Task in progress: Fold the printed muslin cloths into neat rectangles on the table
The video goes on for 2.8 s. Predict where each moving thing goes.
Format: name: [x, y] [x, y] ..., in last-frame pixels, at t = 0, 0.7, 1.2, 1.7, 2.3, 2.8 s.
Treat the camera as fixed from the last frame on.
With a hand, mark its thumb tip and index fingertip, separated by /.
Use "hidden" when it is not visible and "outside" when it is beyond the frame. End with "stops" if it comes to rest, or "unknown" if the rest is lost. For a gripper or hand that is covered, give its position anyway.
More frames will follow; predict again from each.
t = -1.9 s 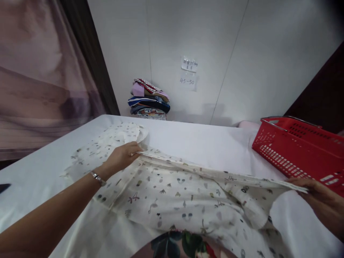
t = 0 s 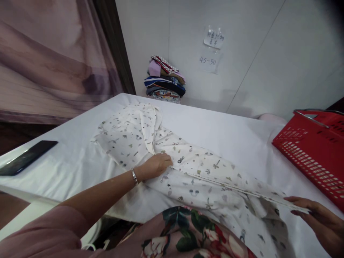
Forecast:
white printed muslin cloth: [180, 171] [176, 164] [170, 152] stops
left hand: [168, 166]/[172, 167] [166, 156]/[169, 156] [189, 167]/[190, 168] [213, 183]/[211, 184] [214, 183]/[210, 185] [214, 191]/[214, 188]
right hand: [298, 210]/[292, 203] [295, 205]/[287, 198] [293, 213]/[282, 209] [287, 212]/[278, 207] [290, 212]/[282, 208] [288, 213]/[281, 209]

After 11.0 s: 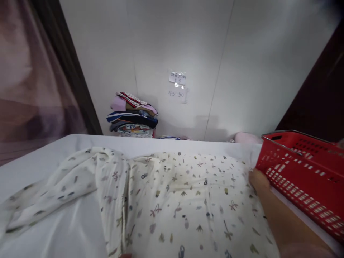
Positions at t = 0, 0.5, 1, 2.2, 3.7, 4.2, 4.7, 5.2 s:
white printed muslin cloth: [169, 197] [167, 197] [163, 202] [173, 199] [168, 198] [164, 205] [162, 212] [152, 216]

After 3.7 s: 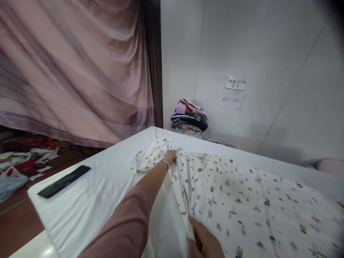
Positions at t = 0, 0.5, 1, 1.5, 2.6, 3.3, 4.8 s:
white printed muslin cloth: [223, 193] [221, 197] [219, 201] [211, 200] [216, 201] [200, 195] [182, 182]
right hand: [192, 242]/[189, 219] [195, 244]/[186, 221] [196, 249]/[182, 230] [193, 254]/[183, 238] outside/[180, 254] [184, 248]/[183, 255] [119, 197]/[114, 200]

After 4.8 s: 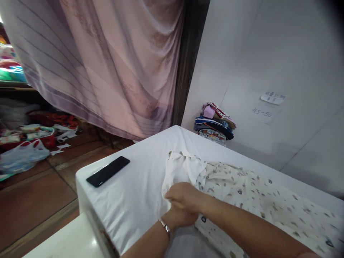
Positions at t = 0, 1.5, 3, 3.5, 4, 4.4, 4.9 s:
white printed muslin cloth: [242, 197] [251, 208] [233, 206] [227, 201] [224, 198] [224, 200] [220, 200]
left hand: [193, 213]/[198, 208] [199, 216]/[203, 205] [159, 149]/[157, 147] [158, 151]/[159, 151] unknown
right hand: [172, 200]/[167, 201] [188, 198]/[188, 199] outside unknown

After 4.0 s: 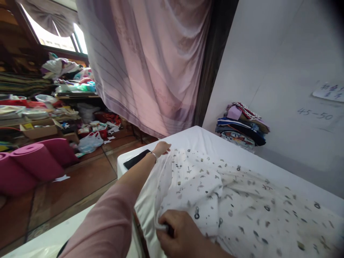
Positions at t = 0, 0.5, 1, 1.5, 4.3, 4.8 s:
white printed muslin cloth: [242, 204] [241, 206] [237, 206] [245, 213] [244, 196] [246, 202]
right hand: [162, 233]/[159, 232] [155, 233]/[153, 235] [150, 244]/[148, 244] [159, 220]/[160, 225] [211, 235]/[210, 228] [208, 234]/[208, 229]

